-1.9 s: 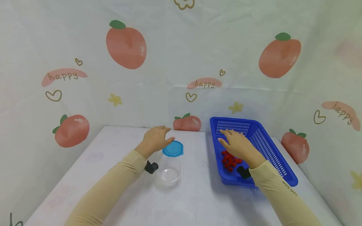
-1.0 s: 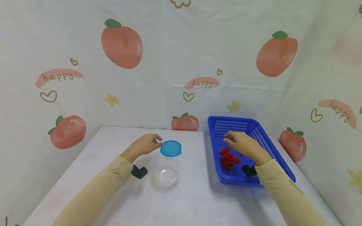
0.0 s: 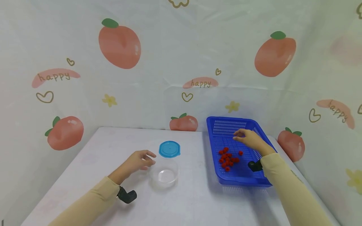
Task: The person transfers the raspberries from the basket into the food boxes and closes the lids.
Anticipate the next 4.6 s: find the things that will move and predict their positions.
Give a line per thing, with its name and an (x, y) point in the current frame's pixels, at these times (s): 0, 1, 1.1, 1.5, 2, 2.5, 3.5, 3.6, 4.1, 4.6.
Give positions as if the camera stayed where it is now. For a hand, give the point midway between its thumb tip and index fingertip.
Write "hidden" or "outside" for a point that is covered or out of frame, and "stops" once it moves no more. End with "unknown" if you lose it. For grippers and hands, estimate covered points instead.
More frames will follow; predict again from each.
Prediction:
red raspberry: (236, 160) (236, 160) (236, 160) (236, 160) (237, 160) (237, 160) (237, 159) (237, 158) (237, 148) (235, 139)
right hand: (233, 138) (235, 149) (236, 151) (236, 156) (237, 161) (238, 163) (238, 161) (238, 160) (236, 151) (234, 141)

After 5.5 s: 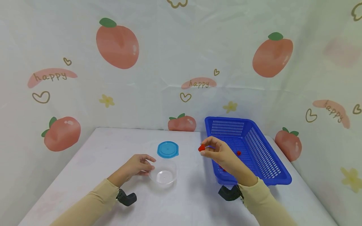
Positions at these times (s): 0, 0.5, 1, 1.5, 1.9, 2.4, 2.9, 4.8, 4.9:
red raspberry: (201, 148) (182, 161) (176, 166) (174, 167) (174, 168) (170, 178) stops
right hand: (199, 150) (180, 163) (173, 168) (171, 169) (171, 170) (171, 170) (171, 170) (227, 125) (230, 125)

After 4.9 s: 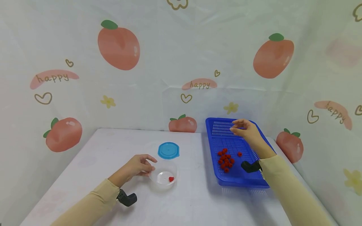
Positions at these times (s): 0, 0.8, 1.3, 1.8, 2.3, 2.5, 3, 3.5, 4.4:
red raspberry: (240, 154) (240, 154) (240, 154) (240, 154) (239, 154) (240, 154) (239, 149) (236, 134) (224, 127)
right hand: (231, 126) (240, 141) (240, 148) (240, 154) (240, 157) (240, 157) (239, 152) (234, 135) (221, 128)

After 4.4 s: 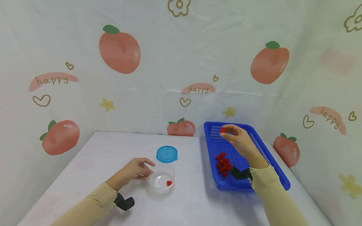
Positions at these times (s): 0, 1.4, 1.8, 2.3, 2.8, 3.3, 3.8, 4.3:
red raspberry: (223, 131) (179, 167) (176, 171) (174, 172) (174, 172) (173, 173) (157, 179) (157, 179)
right hand: (220, 131) (176, 169) (173, 172) (171, 174) stops

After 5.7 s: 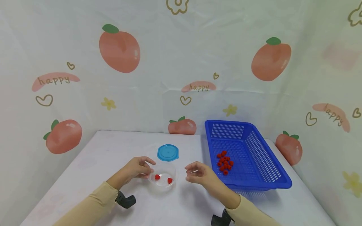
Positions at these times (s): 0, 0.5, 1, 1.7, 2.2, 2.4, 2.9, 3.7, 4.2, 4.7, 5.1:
red raspberry: (231, 163) (231, 163) (231, 163) (231, 163) (231, 163) (231, 163) (231, 163) (231, 164) (231, 164) (230, 157) (230, 147)
right hand: (184, 174) (200, 162) (221, 134) (228, 142) (232, 158) (233, 161) (232, 165) (232, 166) (232, 166) (231, 160) (230, 150)

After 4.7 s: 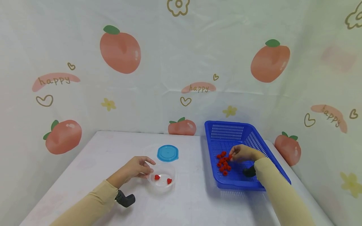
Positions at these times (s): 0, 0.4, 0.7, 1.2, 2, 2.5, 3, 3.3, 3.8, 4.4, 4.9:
red raspberry: (230, 157) (230, 147) (228, 143) (222, 139) (200, 145) (186, 155) (176, 165) (175, 168) (174, 170) stops
right hand: (230, 161) (229, 150) (228, 145) (221, 141) (198, 148) (183, 159) (173, 168) (172, 171) (171, 173) stops

